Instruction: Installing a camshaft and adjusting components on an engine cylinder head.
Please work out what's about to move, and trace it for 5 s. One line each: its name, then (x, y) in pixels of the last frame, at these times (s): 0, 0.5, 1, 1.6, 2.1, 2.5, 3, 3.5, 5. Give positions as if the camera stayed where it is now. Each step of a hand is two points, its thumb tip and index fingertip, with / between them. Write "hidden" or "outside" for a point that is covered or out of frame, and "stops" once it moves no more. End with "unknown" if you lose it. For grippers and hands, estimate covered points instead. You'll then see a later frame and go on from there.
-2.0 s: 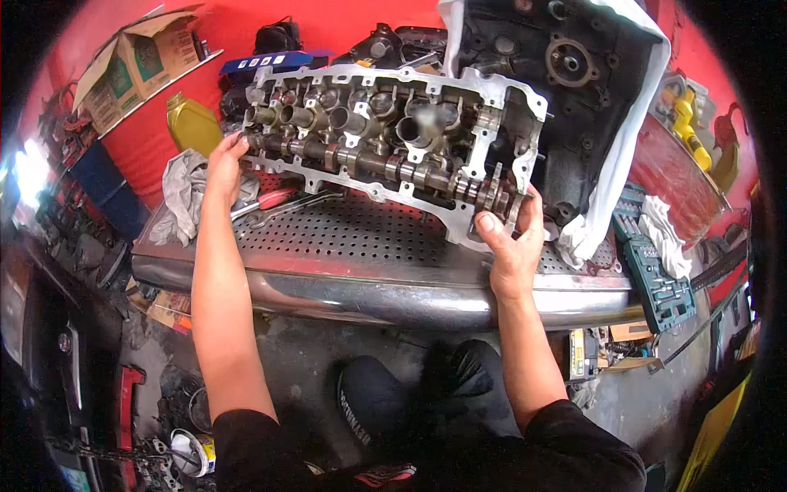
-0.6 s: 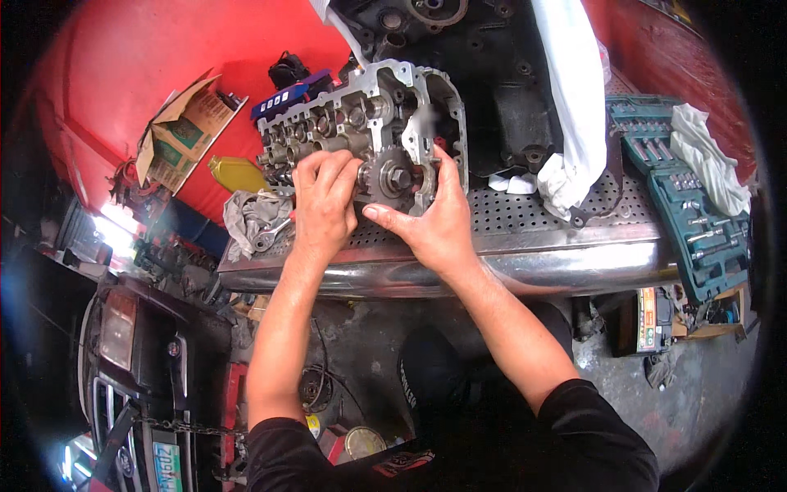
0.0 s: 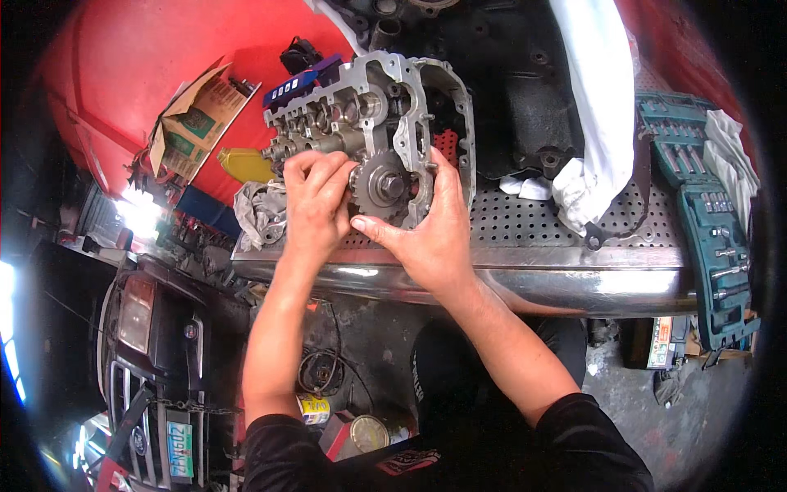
steel camshaft with sprocket: (332, 175) (328, 171) (319, 177) (345, 162) (356, 154) (350, 151) stops
left hand: (342, 190)/(348, 161) (346, 189)/(354, 163) (354, 187)/(352, 160) (272, 168)/(269, 169) (288, 150)/(291, 154) (288, 148)/(290, 148) (284, 146)/(286, 150) (287, 153)/(286, 150) (286, 162)/(284, 153)
right hand: (364, 223)/(430, 149) (366, 221)/(429, 151) (375, 210)/(433, 148) (395, 201)/(463, 131) (415, 195)/(475, 124) (431, 186)/(503, 116) (445, 161)/(490, 121) (433, 187)/(478, 126) (431, 196)/(488, 124)

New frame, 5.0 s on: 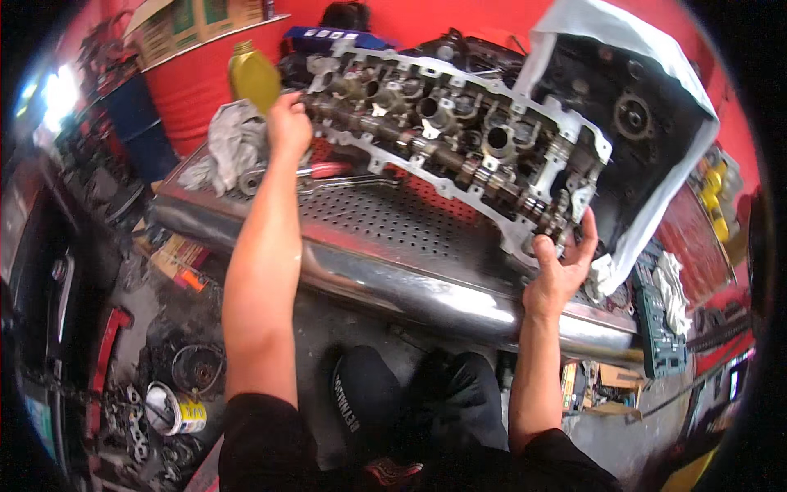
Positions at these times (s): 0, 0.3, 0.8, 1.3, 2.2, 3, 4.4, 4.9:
steel camshaft with sprocket: (424, 148) (417, 150) (420, 146) (430, 156) (388, 154) (309, 142) (357, 151) (389, 154)
left hand: (296, 106)/(299, 95) (303, 105)/(305, 97) (305, 101)/(305, 97) (298, 97)/(281, 92) (273, 98)/(275, 104) (268, 97)/(270, 105) (259, 98)/(267, 103) (277, 103)/(279, 106)
right hand: (534, 238)/(582, 208) (547, 227)/(583, 210) (539, 237)/(585, 209) (527, 231)/(579, 211) (524, 255)/(568, 206) (545, 247)/(546, 215) (520, 244)/(540, 216) (530, 226)/(548, 207)

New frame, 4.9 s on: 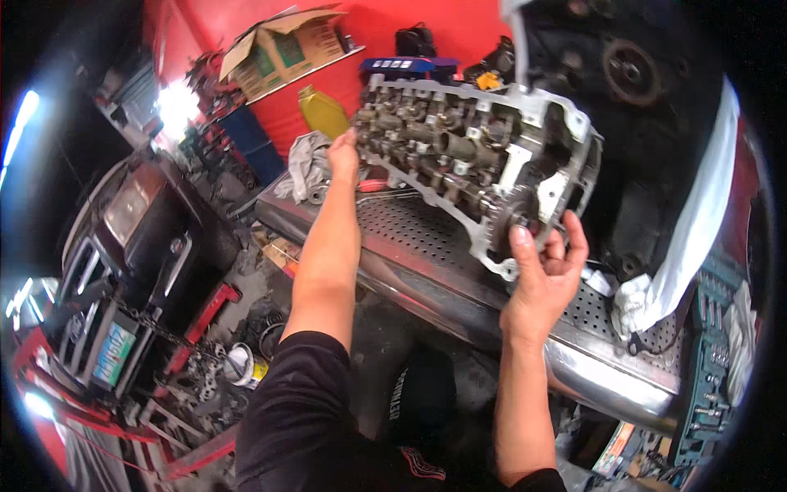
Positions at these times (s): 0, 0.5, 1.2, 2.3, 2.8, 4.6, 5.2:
steel camshaft with sprocket: (424, 170) (442, 163) (447, 163) (445, 165) (442, 167) (411, 165) (403, 167)
left hand: (351, 130)/(355, 132) (367, 126)/(369, 131) (367, 127)/(369, 131) (362, 126)/(361, 132) (361, 126)/(360, 132) (341, 129)/(343, 130) (338, 129)/(342, 129)
right hand: (516, 231)/(561, 212) (516, 236)/(585, 204) (506, 243)/(588, 202) (497, 250)/(586, 199) (489, 248)/(579, 198) (475, 249)/(563, 194) (468, 246)/(563, 194)

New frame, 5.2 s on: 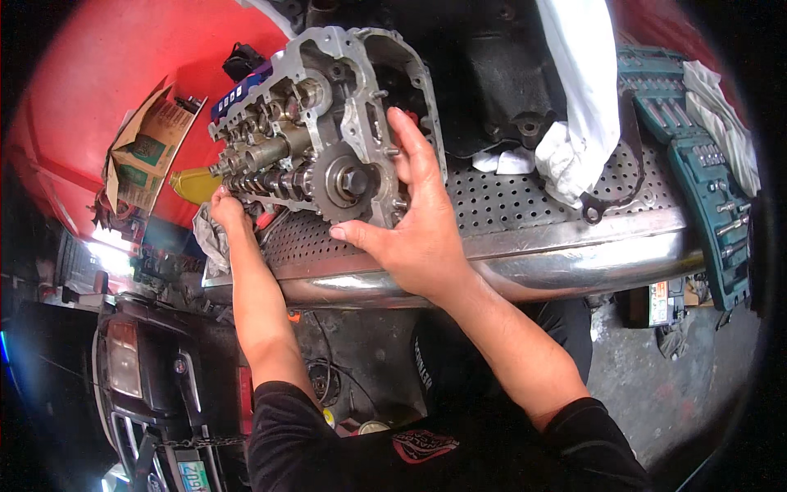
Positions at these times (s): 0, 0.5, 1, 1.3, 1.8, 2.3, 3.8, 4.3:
steel camshaft with sprocket: (278, 184) (300, 172) (311, 161) (305, 161) (309, 156) (311, 159) (264, 189) (279, 182)
left hand: (223, 186)/(226, 183) (232, 178)/(237, 178) (232, 172)/(237, 177) (232, 170)/(237, 176) (232, 167)/(238, 172) (237, 167)/(238, 171) (238, 183)/(216, 189) (280, 184)/(264, 208)
right hand: (338, 230)/(396, 111) (345, 230)/(407, 109) (350, 195)/(420, 120) (351, 215)/(424, 101) (356, 199)/(424, 108) (352, 208)/(424, 106) (331, 217)/(404, 118) (321, 222)/(388, 128)

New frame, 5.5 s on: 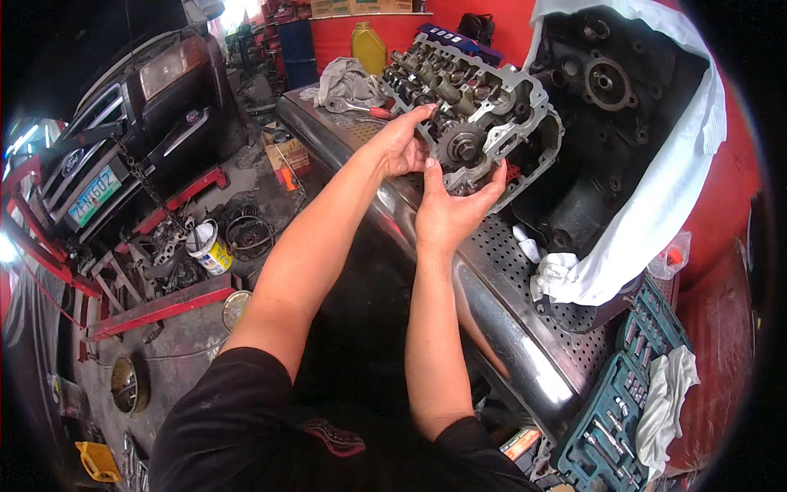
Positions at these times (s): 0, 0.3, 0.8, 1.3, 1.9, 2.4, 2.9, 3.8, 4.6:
left hand: (431, 108)/(443, 121) (436, 110)/(447, 121) (438, 110)/(452, 123) (432, 110)/(448, 126) (424, 111)/(435, 125) (424, 113)/(434, 126) (341, 272)/(340, 242) unknown
right hand: (432, 162)/(503, 162) (457, 155)/(495, 159) (458, 152)/(491, 160) (452, 159)/(492, 163) (449, 156)/(488, 161) (452, 149)/(484, 162) (425, 153)/(498, 159) (422, 151)/(486, 155) (427, 154)/(495, 159)

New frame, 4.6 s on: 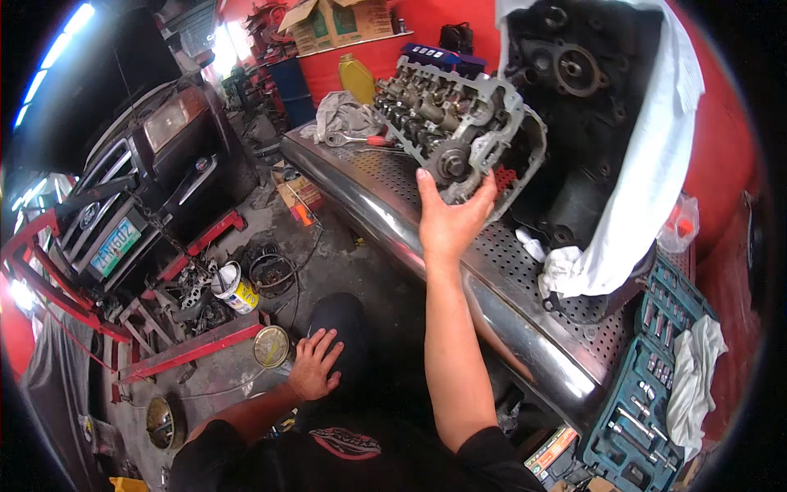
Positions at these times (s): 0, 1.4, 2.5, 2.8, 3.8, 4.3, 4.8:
crumpled grey rag: (343, 117) (343, 117) (343, 117) (343, 117) (337, 119) (345, 137) (337, 139)
left hand: (337, 375)/(340, 345) (305, 408)/(298, 381) (286, 311)/(286, 315) (300, 225)/(301, 218) (347, 107)/(344, 117) (338, 146)/(337, 150) (315, 132)/(323, 125)
right hand: (422, 175)/(487, 168) outside (416, 388)/(450, 394) (383, 358)/(401, 372) (361, 106)/(342, 130) (311, 109)/(328, 129) (315, 291)/(343, 325)

